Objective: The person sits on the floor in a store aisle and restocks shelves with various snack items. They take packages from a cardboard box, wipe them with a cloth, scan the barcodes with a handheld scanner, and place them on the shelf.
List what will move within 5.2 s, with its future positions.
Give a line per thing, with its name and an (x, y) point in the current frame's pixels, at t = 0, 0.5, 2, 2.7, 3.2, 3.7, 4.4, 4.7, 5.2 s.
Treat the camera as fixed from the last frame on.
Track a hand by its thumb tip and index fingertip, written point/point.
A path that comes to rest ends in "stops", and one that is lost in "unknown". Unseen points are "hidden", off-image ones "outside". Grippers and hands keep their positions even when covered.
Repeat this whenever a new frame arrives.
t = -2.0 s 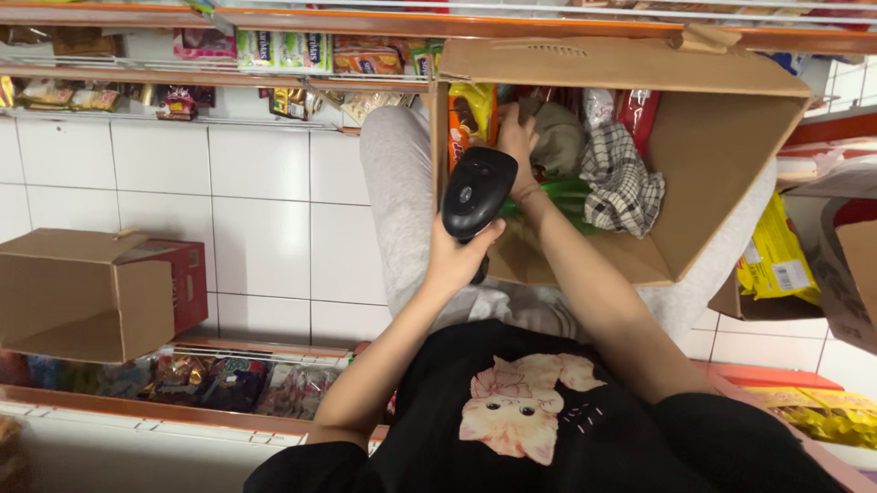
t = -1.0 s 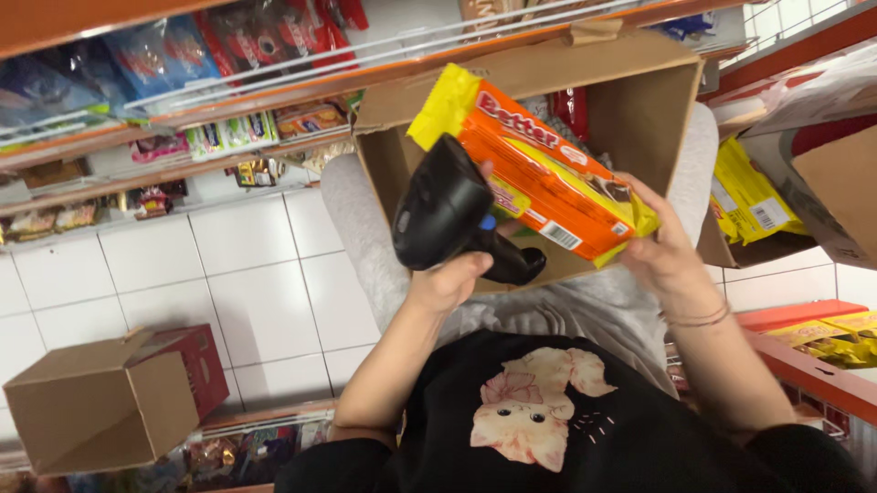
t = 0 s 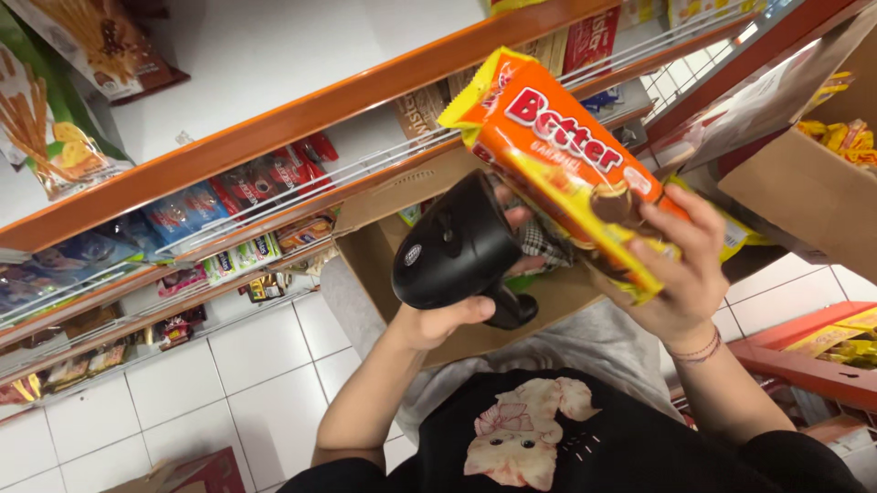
black handheld barcode scanner: (459, 249) (504, 217) (530, 45) (458, 200) (406, 265) (400, 278) (388, 288) (404, 297) (630, 301)
orange and yellow Better biscuit pack: (569, 171) (537, 111) outside outside hidden hidden hidden hidden hidden
green spray bottle: (521, 282) (521, 282) (521, 282) (521, 282) (521, 282) (521, 282) (480, 274) (484, 267) (684, 262)
checkered cloth: (543, 244) (543, 244) (543, 244) (543, 244) (543, 244) (501, 231) (495, 213) stops
left hand: (494, 307)/(497, 210) (531, 289)/(512, 183) (558, 37)/outside (473, 239)/(460, 188) (429, 282)/(422, 279) (419, 295)/(416, 285) (413, 305)/(406, 291) (428, 321)/(419, 286) (645, 359)/(664, 276)
right hand: (592, 264)/(632, 244) (597, 309)/(655, 237) outside outside (479, 272)/(491, 209) (500, 239)/(503, 215) (457, 308)/(438, 292) (473, 286)/(464, 247) (683, 285)/(716, 247)

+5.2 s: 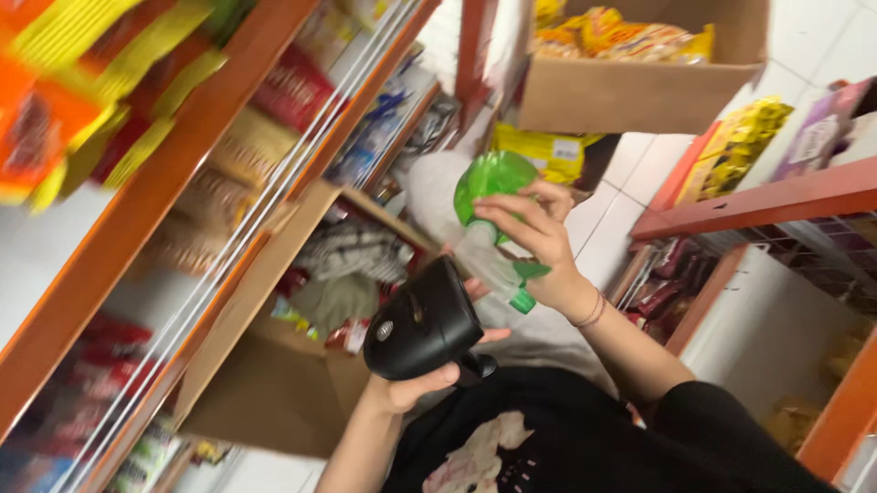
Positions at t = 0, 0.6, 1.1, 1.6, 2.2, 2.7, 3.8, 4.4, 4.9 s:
black handheld barcode scanner: (425, 323) (573, 84) (555, 88) (424, 277) (323, 377) (303, 389) (373, 423) (391, 387) (349, 386)
green spray bottle: (495, 212) (591, 56) (561, 68) (561, 68) hidden hidden hidden hidden hidden
red Zyluc stick biscuit pack: hidden hidden hidden hidden (361, 334) (389, 305) (356, 328) (325, 313) (351, 299)
left hand: (458, 374)/(448, 272) (593, 120)/(573, 71) (578, 116)/(570, 99) (458, 302)/(448, 288) (356, 375)/(350, 378) (334, 386)/(334, 399) (387, 470)/(376, 400) (408, 406)/(357, 365) (364, 411)/(327, 388)
right hand: (489, 249)/(480, 211) (637, 107)/(668, 47) (591, 166)/(600, 134) (511, 207)/(502, 185) (361, 295)/(345, 295) (391, 341)/(395, 336) (353, 227)/(364, 227) (359, 317)/(340, 255) (372, 318)/(343, 280)

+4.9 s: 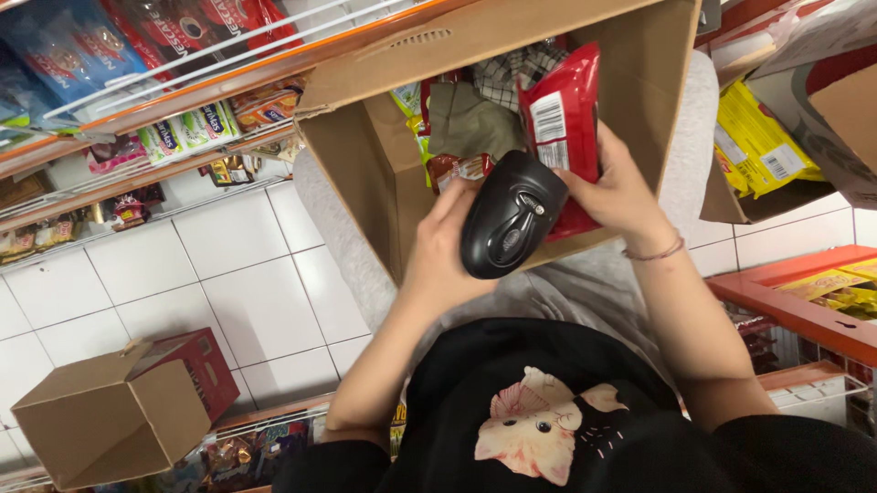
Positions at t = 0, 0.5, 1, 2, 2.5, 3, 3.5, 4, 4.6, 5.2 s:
black handheld barcode scanner: (511, 215) (504, 212) (495, 224) (269, 198) (243, 269) outside outside outside (236, 189) (455, 146)
red Zyluc stick biscuit pack: (565, 137) (573, 136) (484, 148) (424, 159) (195, 37) outside outside outside outside outside
left hand: (505, 247)/(491, 199) (503, 244)/(479, 198) (512, 270)/(505, 208) (354, 235)/(279, 143) (286, 289)/(222, 220) outside outside outside (294, 234)/(248, 188) (483, 172)/(478, 164)
right hand: (552, 172)/(558, 112) (570, 183)/(564, 119) (514, 220)/(543, 113) (453, 228)/(442, 179) (314, 187)/(221, 112) outside outside outside (271, 148)/(187, 108) (530, 122)/(540, 50)

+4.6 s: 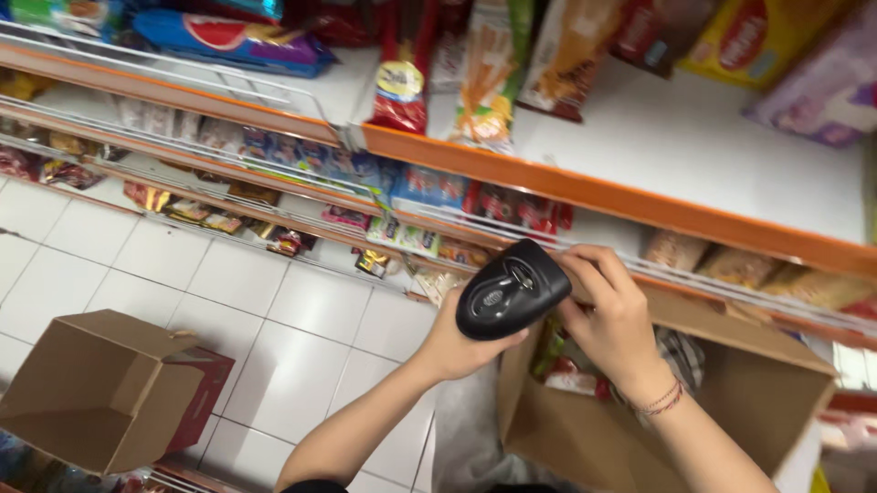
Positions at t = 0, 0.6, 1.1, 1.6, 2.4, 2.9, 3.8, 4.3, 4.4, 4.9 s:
black handheld barcode scanner: (511, 290) (580, 350) (581, 358) (574, 352) (570, 354) (645, 416) (695, 472) (654, 427) (642, 421) (543, 351)
checkered cloth: (681, 356) (681, 356) (688, 358) (793, 412) stops
red Zyluc stick biscuit pack: hidden hidden (685, 342) (679, 344) (670, 351) (717, 420) (742, 403) (700, 370) (682, 360) (659, 269)
left hand: (523, 335)/(515, 294) (589, 380)/(587, 372) (586, 384)/(583, 377) (583, 380)/(579, 377) (582, 380)/(579, 375) (628, 437)/(644, 407) outside/(720, 424) (661, 483)/(660, 354) (648, 477)/(648, 345) (558, 396)/(562, 307)
right hand: (561, 290)/(558, 254) (634, 372)/(670, 336) (644, 378)/(659, 361) (666, 356)/(672, 344) (651, 373)/(688, 355) (719, 469)/(737, 427) (721, 452)/(781, 443) (650, 442)/(672, 392) (630, 432)/(646, 389) (586, 325)/(602, 290)

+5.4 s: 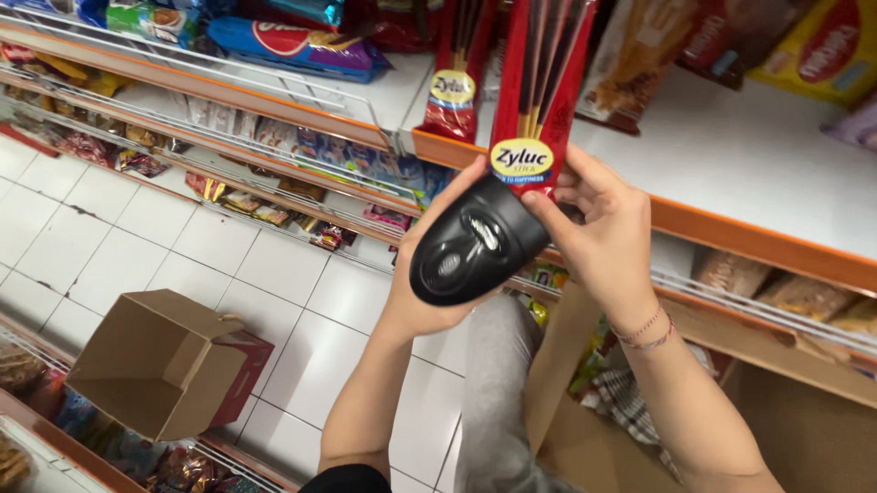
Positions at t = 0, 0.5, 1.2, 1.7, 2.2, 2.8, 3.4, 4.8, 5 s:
black handheld barcode scanner: (476, 241) (452, 178) (444, 147) (496, 278) (636, 425) (611, 378) (606, 372) outside outside
checkered cloth: (628, 404) (628, 404) (628, 404) (628, 404) (628, 404) (699, 442) (741, 428) stops
red Zyluc stick biscuit pack: (541, 89) (518, 58) (505, 57) (488, 68) stops
red Zyluc stick biscuit pack: (681, 356) (681, 356) (681, 356) (681, 356) (681, 356) (681, 356) (673, 354) outside outside
left hand: (512, 275)/(476, 164) (481, 215)/(453, 140) (463, 181)/(435, 119) (534, 300)/(521, 285) (647, 455)/(640, 422) (622, 405)/(620, 402) (623, 399)/(619, 397) outside/(675, 475) outside/(672, 486)
right hand: (526, 193)/(549, 131) (500, 143)/(512, 108) (500, 141)/(498, 109) (558, 206)/(559, 187) (648, 415)/(659, 387) (689, 417)/(674, 385) (633, 352)/(657, 357) outside outside

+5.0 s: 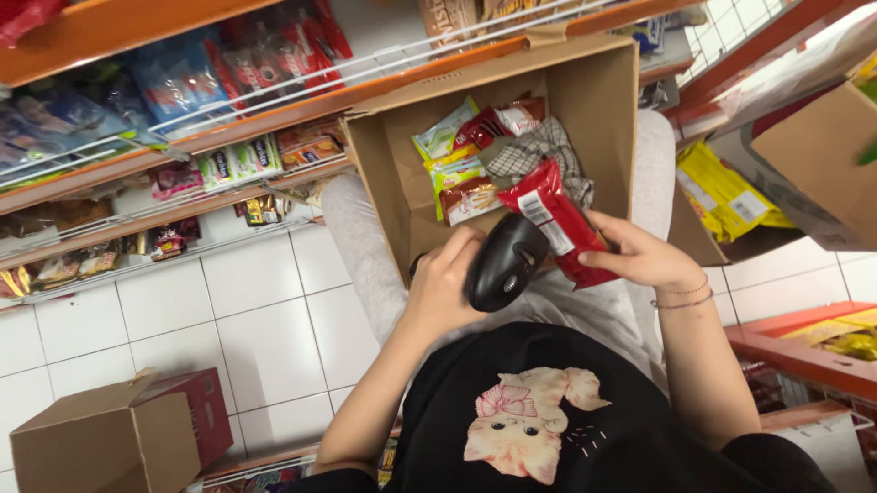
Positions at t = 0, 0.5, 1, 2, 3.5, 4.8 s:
black handheld barcode scanner: (504, 263) (486, 259) (440, 246) (89, 279) outside (418, 202)
red Zyluc stick biscuit pack: (558, 223) (508, 209) (420, 188) outside outside hidden
left hand: (500, 289)/(486, 249) (503, 297)/(497, 251) (462, 299)/(425, 193) (138, 263)/(37, 225) outside (440, 206)/(434, 200)
right hand: (582, 262)/(560, 216) (531, 253)/(528, 188) (465, 240)/(463, 160) (99, 195)/outside outside (453, 191)/(456, 169)

